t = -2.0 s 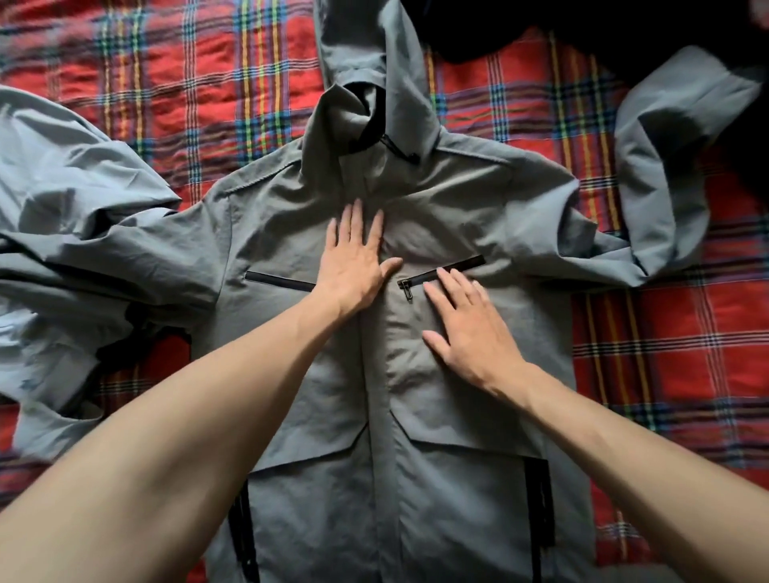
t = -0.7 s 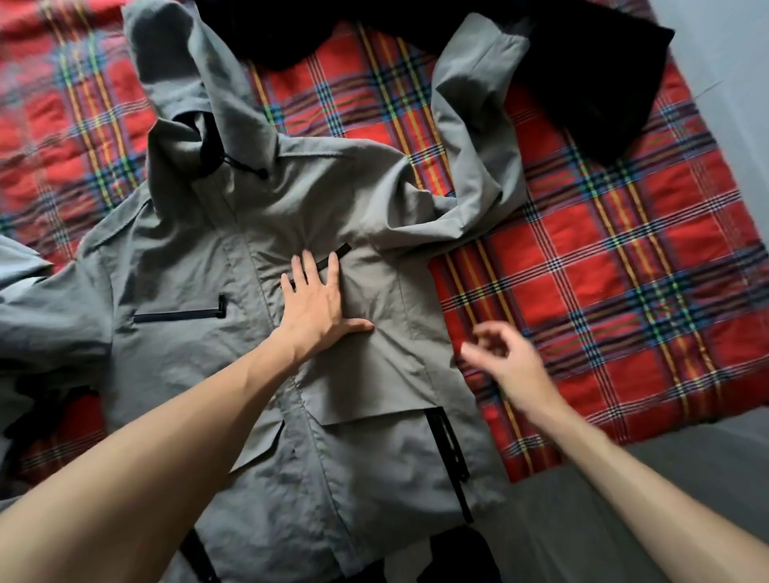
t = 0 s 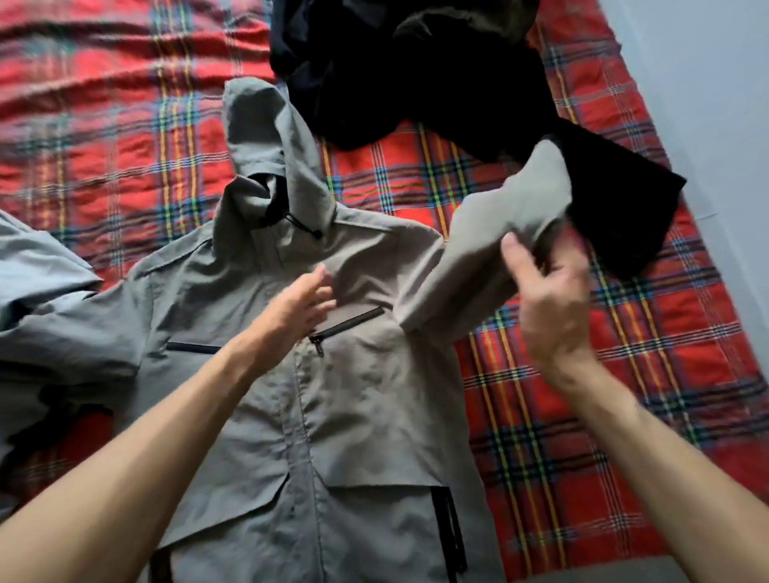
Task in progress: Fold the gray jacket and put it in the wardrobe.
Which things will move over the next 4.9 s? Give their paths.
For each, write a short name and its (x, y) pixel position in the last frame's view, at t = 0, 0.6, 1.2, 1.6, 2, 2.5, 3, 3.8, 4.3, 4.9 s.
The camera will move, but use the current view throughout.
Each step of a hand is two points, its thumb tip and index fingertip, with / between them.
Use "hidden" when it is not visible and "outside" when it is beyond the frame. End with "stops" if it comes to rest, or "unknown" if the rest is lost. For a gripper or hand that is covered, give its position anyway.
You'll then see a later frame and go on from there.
gray hooded jacket: (300, 373) (303, 383) (299, 384) (305, 383) (303, 381) (306, 389) (303, 379) (303, 379) (307, 378) (308, 384)
left hand: (323, 264)/(336, 277) (248, 423)/(248, 393) (181, 421)/(184, 435) (152, 493)/(140, 501) (140, 542)/(137, 550) (317, 365)/(308, 364) (203, 471)/(175, 467) (152, 546)/(155, 553) (156, 558)/(136, 554) (251, 486)/(214, 459)
right hand: (506, 231)/(503, 217) (322, 418)/(339, 387) (401, 374)/(400, 376) (409, 352)/(412, 359) (430, 333)/(421, 329) (439, 341)/(429, 336) (401, 359)/(414, 346) (260, 392)/(265, 387) (289, 407)/(276, 375) (348, 352)/(346, 312)

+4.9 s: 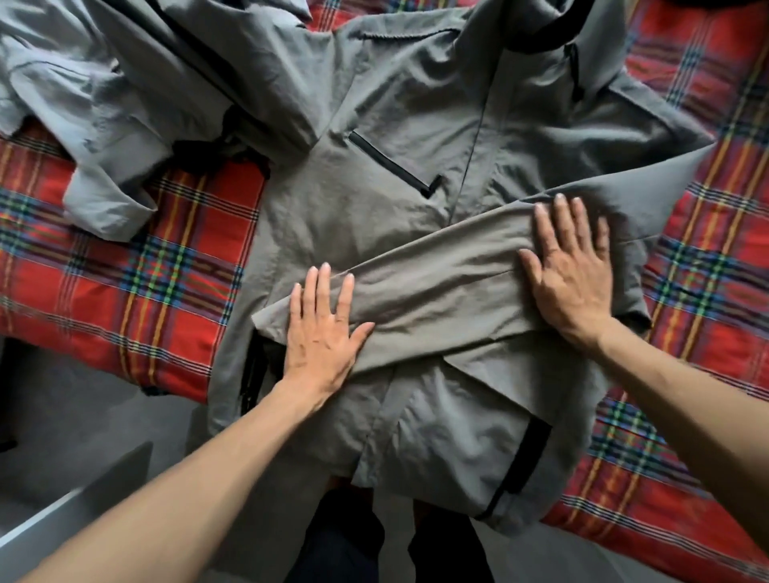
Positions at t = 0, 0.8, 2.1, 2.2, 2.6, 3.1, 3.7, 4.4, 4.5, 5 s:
gray hooded jacket: (439, 258) (449, 256) (440, 244) (437, 237) (397, 208) (332, 130) (458, 253) (468, 269) (471, 270) (459, 265)
left hand: (369, 317)/(344, 274) (501, 281)/(494, 225) (175, 76)/(193, 96) (179, 84)/(193, 101) (44, 25)/(48, 39) outside (349, 179)/(353, 202) (356, 182)/(366, 187) (339, 180)/(356, 178) (305, 188)/(311, 190)
right hand: (532, 249)/(553, 206) (534, 256)/(553, 210) (281, 139)/(308, 90) (280, 137)/(310, 91) (278, 133)/(307, 97) (409, 25)/(355, 51) (513, 385)/(510, 357) (538, 401)/(523, 398) (539, 411)/(546, 415) (538, 402)/(530, 396)

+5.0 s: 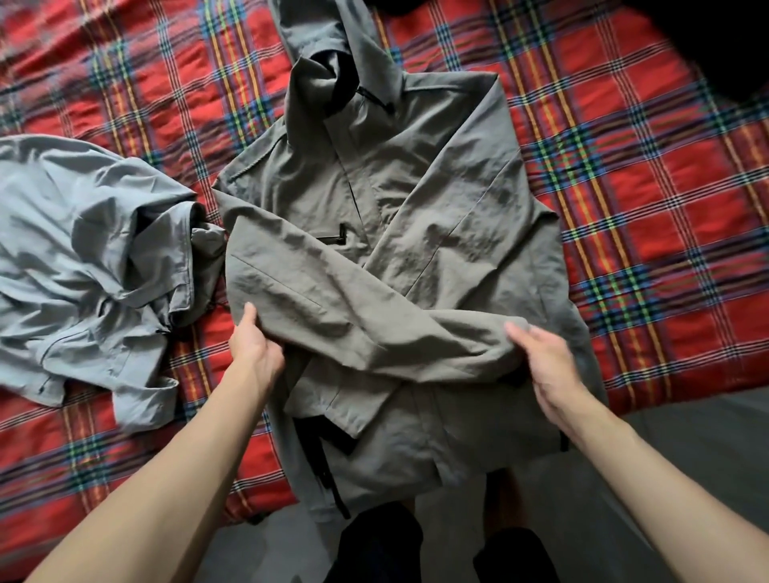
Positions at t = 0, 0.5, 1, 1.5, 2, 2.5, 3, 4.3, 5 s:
left hand: (258, 300)/(264, 298) (241, 288)/(253, 288) (259, 303)/(252, 296) (320, 275)/(315, 244) (402, 271)/(400, 260) (378, 301)/(361, 259) (289, 291)/(259, 259) (284, 212)/(254, 184) (368, 288)/(357, 246)
right hand: (515, 326)/(508, 327) (533, 324)/(523, 327) (535, 342)/(526, 347) (506, 343)/(519, 324) (538, 320)/(535, 335) (446, 328)/(451, 292) (345, 296)/(341, 256) (373, 306)/(385, 270) (493, 326)/(524, 296)

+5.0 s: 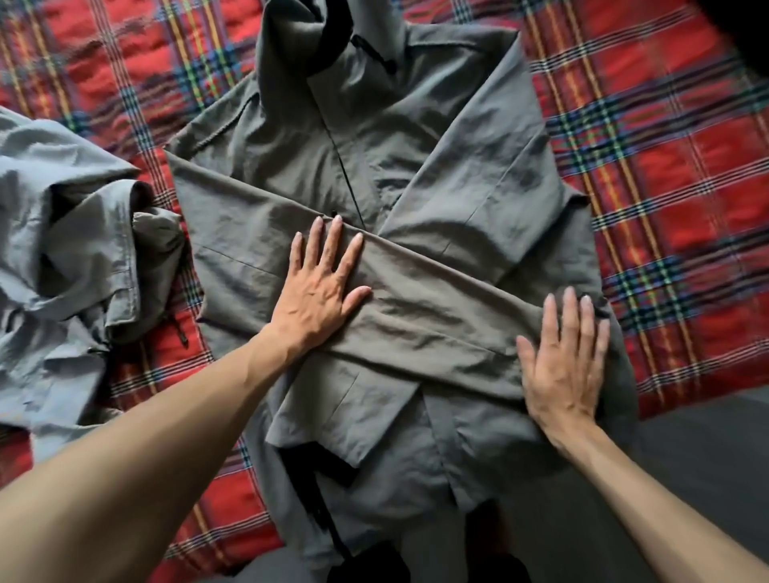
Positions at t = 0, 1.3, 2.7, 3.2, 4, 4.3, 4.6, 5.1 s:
gray hooded jacket: (384, 270) (390, 235) (381, 196) (375, 180) (373, 182) (374, 201) (375, 196) (378, 210)
left hand: (367, 286)/(352, 236) (337, 126)/(229, 98) outside outside outside (229, 44)/(227, 20) (279, 56)/(278, 10) (312, 59)/(315, 59)
right hand: (518, 329)/(552, 293) (346, 81)/(355, 74) outside outside outside outside (363, 26)/(357, 12) (341, 65)/(344, 50)

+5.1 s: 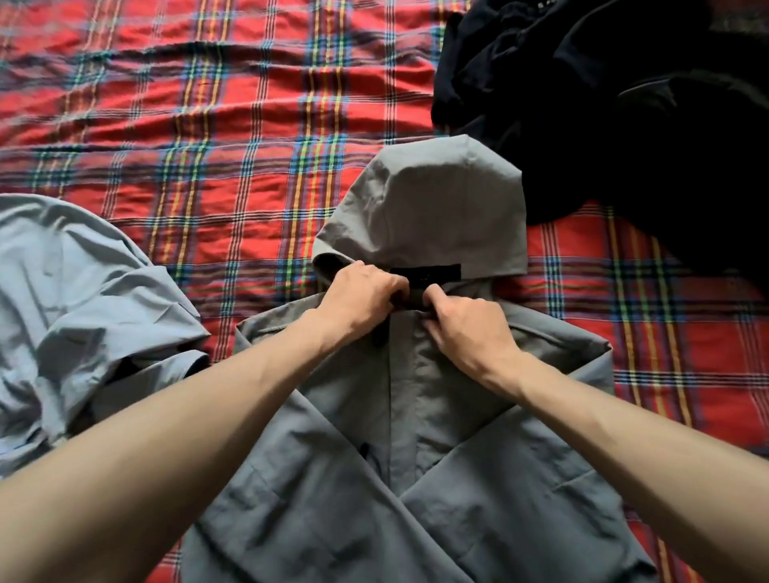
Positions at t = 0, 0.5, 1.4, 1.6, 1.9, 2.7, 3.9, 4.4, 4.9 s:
gray hooded jacket: (406, 481) (405, 468) (402, 468) (401, 475) (402, 478) (406, 480) outside outside outside
left hand: (395, 299)/(399, 297) (414, 222)/(393, 167) (387, 297)/(395, 271) (385, 320)/(380, 313) (404, 300)/(404, 296) (356, 203)/(350, 204) (324, 498)/(285, 475) (283, 525)/(296, 516) outside
right hand: (419, 320)/(427, 304) (425, 233)/(436, 165) (414, 330)/(415, 308) (418, 315)/(426, 310) (408, 310)/(426, 305) (500, 201)/(507, 196) (477, 532)/(510, 534) (535, 539)/(521, 551) outside

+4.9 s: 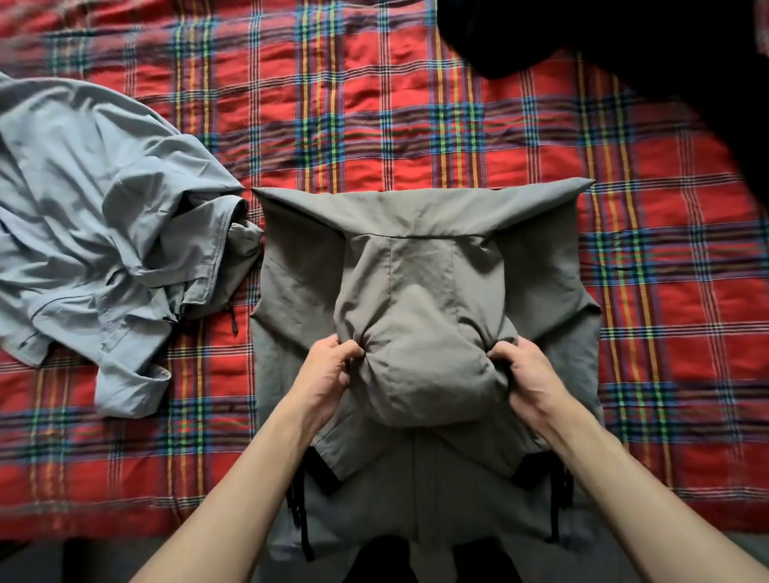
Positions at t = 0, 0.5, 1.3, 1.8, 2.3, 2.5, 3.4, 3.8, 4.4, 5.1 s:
gray hooded jacket: (427, 367) (426, 373) (427, 354) (427, 363) (428, 361) (428, 355) (415, 315) (414, 319) (413, 327) (417, 321)
left hand: (368, 361)/(369, 353) (355, 404)/(361, 397) (262, 219)/(235, 209) (309, 252)/(281, 224) (280, 229)/(267, 251) (274, 227)/(265, 232) (226, 358)/(236, 349) (257, 381)/(246, 373) (369, 292)/(355, 252) (392, 363)/(370, 318)
right hand: (485, 363)/(483, 354) (494, 390)/(489, 391) (558, 208)/(586, 185) (533, 242)/(563, 215) (552, 227)/(564, 245) (558, 219)/(562, 229) (582, 360)/(567, 345) (570, 370)/(578, 345) (434, 288)/(444, 250) (425, 358)/(430, 314)

